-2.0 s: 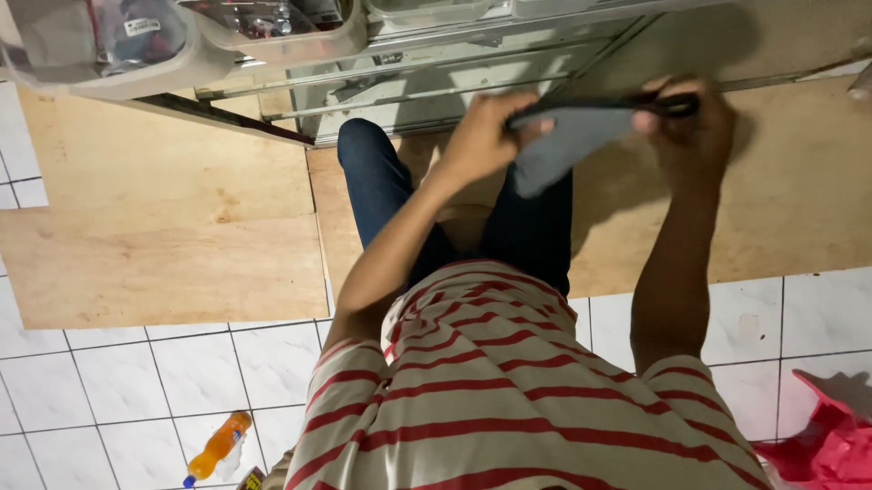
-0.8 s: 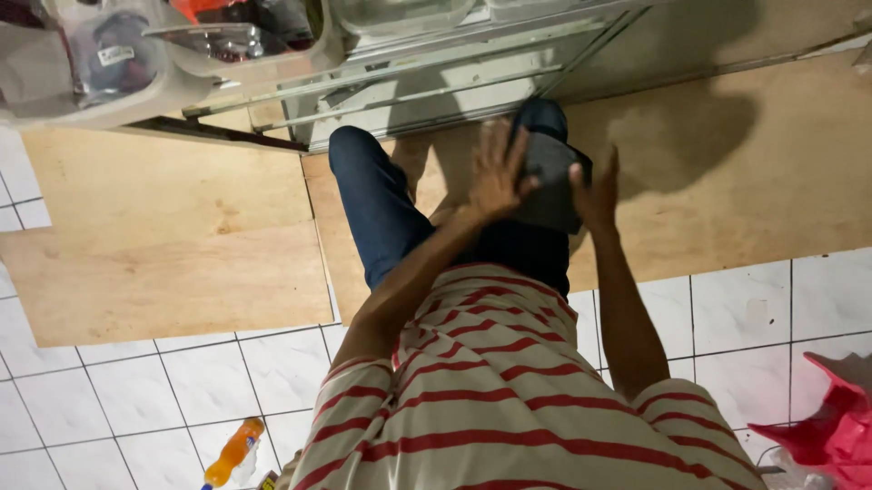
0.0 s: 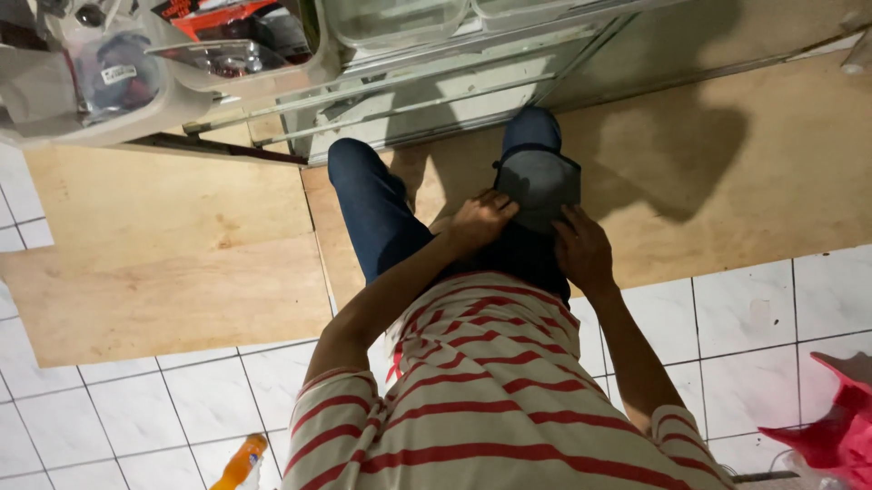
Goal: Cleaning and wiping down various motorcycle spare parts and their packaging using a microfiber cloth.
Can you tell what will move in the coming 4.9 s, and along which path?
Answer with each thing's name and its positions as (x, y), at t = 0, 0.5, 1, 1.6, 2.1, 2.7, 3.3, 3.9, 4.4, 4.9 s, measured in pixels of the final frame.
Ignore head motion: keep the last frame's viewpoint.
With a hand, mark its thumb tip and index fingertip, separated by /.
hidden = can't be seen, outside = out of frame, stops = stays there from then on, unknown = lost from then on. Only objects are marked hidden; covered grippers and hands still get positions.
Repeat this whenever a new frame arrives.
gray microfiber cloth: (537, 188) (542, 210) (535, 200) (544, 196) (453, 155) (477, 173) (477, 184) (565, 155) (578, 147) (508, 140)
coiled black cable in clear bag: (117, 76) (117, 76) (117, 76) (117, 76) (117, 76) (117, 76) (117, 76) (175, 26) (65, 44) (371, 164)
left hand: (505, 218)/(515, 207) (506, 188)/(515, 170) (535, 216)/(531, 172) (536, 215)/(531, 179) (448, 187)/(476, 147) (458, 201)/(424, 119) (456, 188)/(424, 174) (158, 21)/(146, 17) (71, 33)/(51, 34) (362, 171)/(367, 125)
right hand: (562, 236)/(559, 220) (578, 200)/(577, 190) (529, 215)/(540, 179) (547, 202)/(560, 178) (442, 246)/(457, 151) (516, 155)/(516, 166) (521, 221)/(470, 175) (565, 178)/(568, 143) (574, 171)/(580, 135) (502, 161)/(517, 106)

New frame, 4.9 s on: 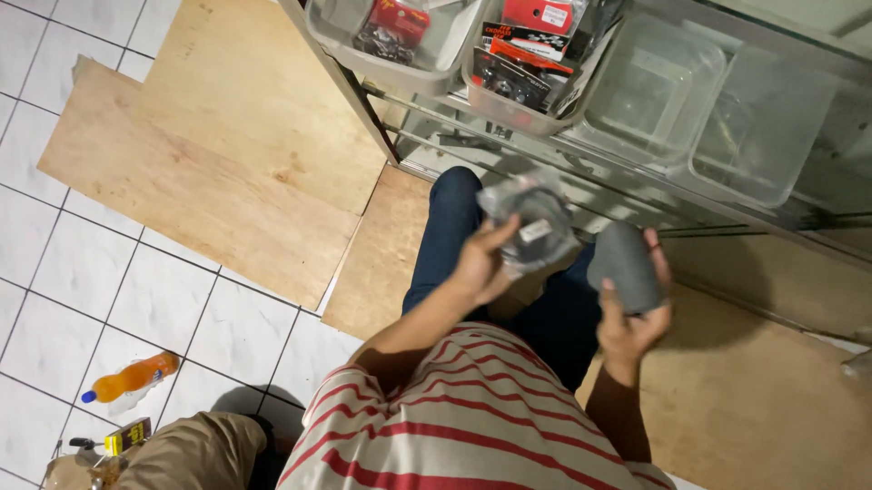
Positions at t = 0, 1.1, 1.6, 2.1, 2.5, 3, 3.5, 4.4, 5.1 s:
gray microfiber cloth: (625, 267) (581, 280) (531, 297) (646, 273) (592, 285) (535, 294) (609, 264) (559, 257) (573, 267)
coiled black cable in clear bag: (529, 222) (547, 235) (563, 240) (559, 253) (561, 245) (567, 238) (551, 255) (552, 212) (544, 229)
left hand: (517, 222)/(531, 190) (513, 213)/(566, 220) (519, 212)/(573, 225) (526, 216)/(580, 230) (524, 213)/(573, 223) (513, 207)/(573, 229) (516, 216)/(573, 228) (503, 202)/(556, 198) (503, 215)/(567, 221)
right hand: (612, 278)/(648, 249) (564, 301)/(559, 286) (530, 319)/(517, 308) (627, 290)/(639, 270) (569, 302)/(572, 290) (526, 315)/(521, 302) (604, 290)/(601, 262) (564, 292)/(553, 247) (578, 294)/(576, 262)

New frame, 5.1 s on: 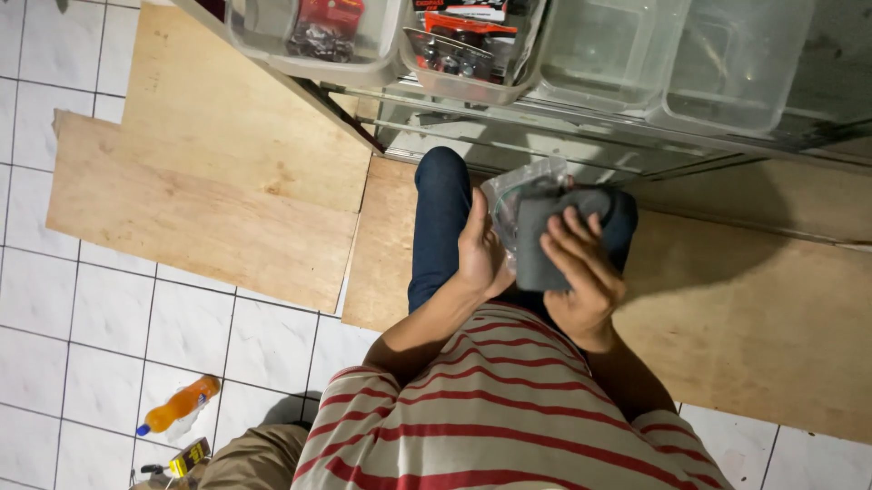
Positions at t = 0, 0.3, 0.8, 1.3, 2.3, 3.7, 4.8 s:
gray microfiber cloth: (552, 234) (557, 299) (541, 244) (594, 206) (516, 274) (565, 281) (538, 252)
coiled black cable in clear bag: (518, 199) (527, 203) (529, 194) (543, 221) (536, 190) (529, 188) (519, 185)
left hand: (473, 192)/(541, 186) (471, 183)/(522, 172) (487, 189)/(539, 190) (497, 194)/(554, 189) (483, 174)/(531, 176) (466, 158)/(557, 146) (478, 166)/(549, 159)
right hand: (562, 261)/(553, 229) (587, 308)/(560, 282) (542, 287)/(548, 233) (594, 222)/(606, 198) (532, 290)/(520, 251) (589, 296)/(575, 262) (546, 274)/(544, 241)

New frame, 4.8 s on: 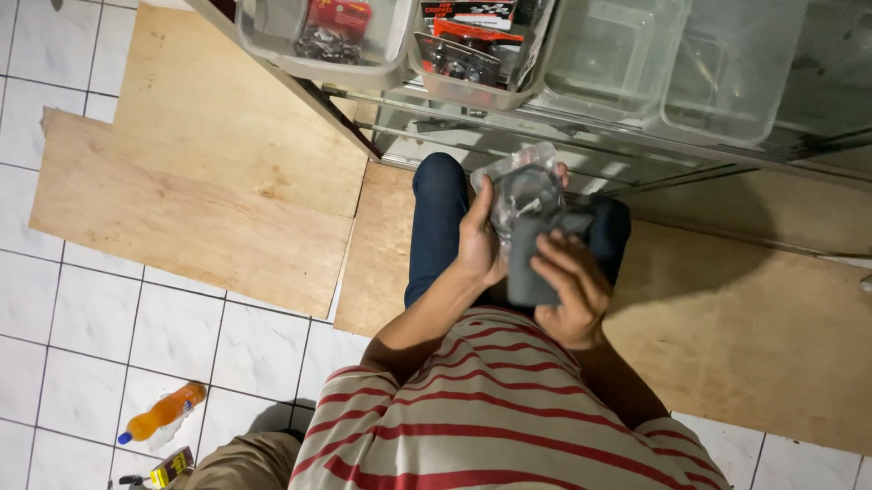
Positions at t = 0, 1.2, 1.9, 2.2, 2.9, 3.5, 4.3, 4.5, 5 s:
gray microfiber cloth: (540, 257) (572, 242) (543, 263) (579, 293) (584, 286) (532, 304) (575, 309) (636, 245) (528, 297)
coiled black cable in clear bag: (522, 192) (540, 208) (551, 202) (542, 211) (541, 208) (537, 205) (534, 202) (545, 219) (539, 202)
left hand: (482, 173)/(550, 167) (503, 192)/(569, 175) (505, 185)/(565, 173) (486, 177)/(559, 164) (495, 172)/(566, 174) (512, 171)/(573, 179) (513, 177)/(563, 172) (505, 188)/(569, 192) (492, 166)/(565, 171)
right hand: (548, 280)/(546, 247) (577, 271)/(577, 249) (546, 286)/(541, 254) (601, 298)/(587, 266) (609, 298)/(594, 265) (541, 297)/(532, 280) (616, 336)/(584, 294) (641, 280)/(643, 250) (544, 329)/(541, 290)

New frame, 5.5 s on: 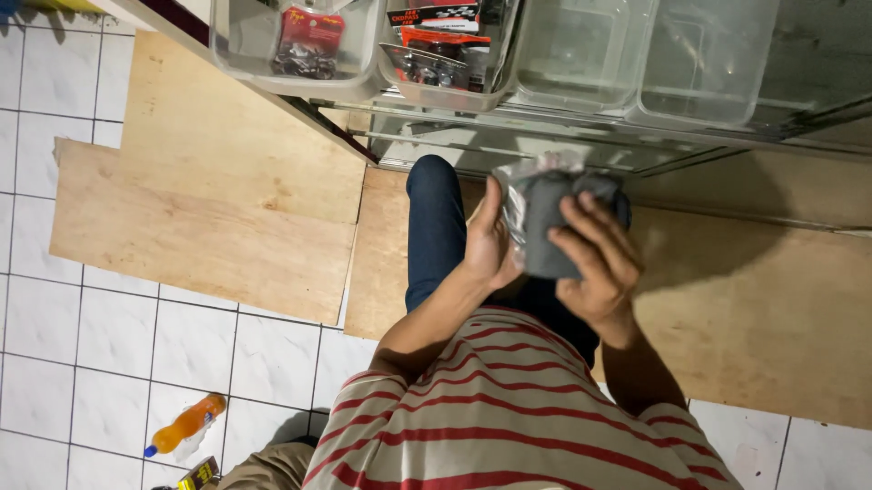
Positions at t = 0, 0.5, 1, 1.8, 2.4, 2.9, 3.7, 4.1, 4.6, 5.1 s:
gray microfiber cloth: (561, 222) (608, 226) (586, 270) (601, 214) (597, 217) (599, 287) (600, 259) (545, 308) (544, 267) (561, 239)
coiled black cable in clear bag: (525, 195) (545, 224) (535, 211) (551, 239) (549, 232) (549, 212) (541, 209) (528, 193) (538, 190) (537, 192)
left hand: (490, 180)/(553, 172) (487, 189)/(558, 183) (478, 181)/(546, 177) (513, 199)/(571, 199) (507, 194)/(565, 196) (493, 182)/(572, 177) (518, 192)/(561, 178) (497, 177)/(552, 168) (505, 175)/(564, 172) (489, 190)/(550, 186)
right hand: (560, 257)/(557, 224) (624, 243)/(637, 218) (605, 304)/(600, 262) (608, 240)/(598, 211) (604, 239)/(598, 211) (626, 300)/(612, 270) (621, 309)/(612, 266) (561, 316)/(551, 296) (546, 301)/(541, 272) (559, 272)/(546, 248)

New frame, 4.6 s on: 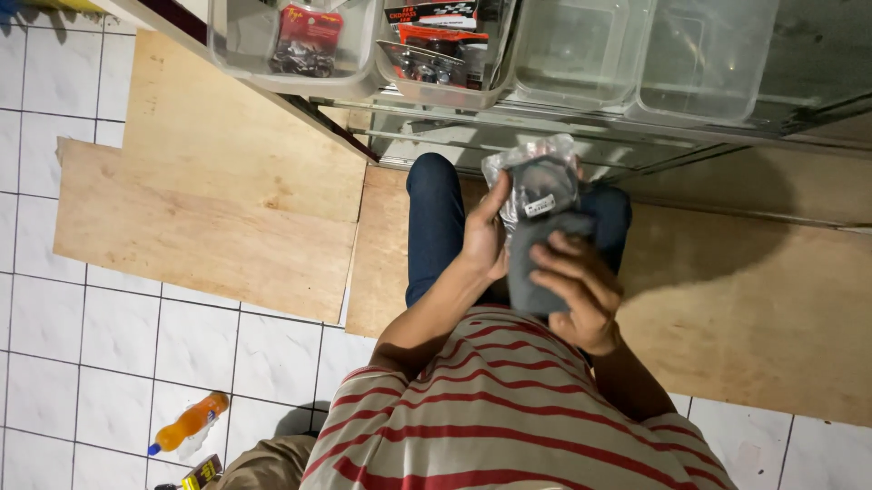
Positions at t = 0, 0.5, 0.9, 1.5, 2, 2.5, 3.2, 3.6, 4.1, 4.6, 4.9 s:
gray microfiber cloth: (542, 261) (558, 233) (602, 238) (616, 222) (578, 310) (544, 225) (603, 233) (513, 270) (518, 269) (546, 232) (558, 284)
coiled black cable in clear bag: (535, 184) (534, 186) (544, 214) (553, 222) (561, 213) (566, 175) (541, 207) (534, 196) (544, 199) (539, 180) (521, 206)
left hand: (502, 169)/(561, 165) (486, 185)/(547, 179) (476, 183)/(555, 174) (501, 191)/(560, 186) (509, 186)/(555, 180) (512, 185)/(561, 186) (517, 193)/(551, 172) (477, 177)/(531, 170) (493, 191)/(545, 192) (507, 190)/(547, 195) (490, 185)/(540, 181)
right hand: (545, 296)/(539, 266) (557, 266)/(544, 242) (593, 257)/(591, 228) (618, 248)/(619, 210) (612, 347)/(596, 301) (543, 248)/(539, 227) (588, 254)/(634, 237) (517, 302)/(517, 244) (523, 298)/(519, 245) (557, 269)/(553, 214) (535, 309)/(531, 269)

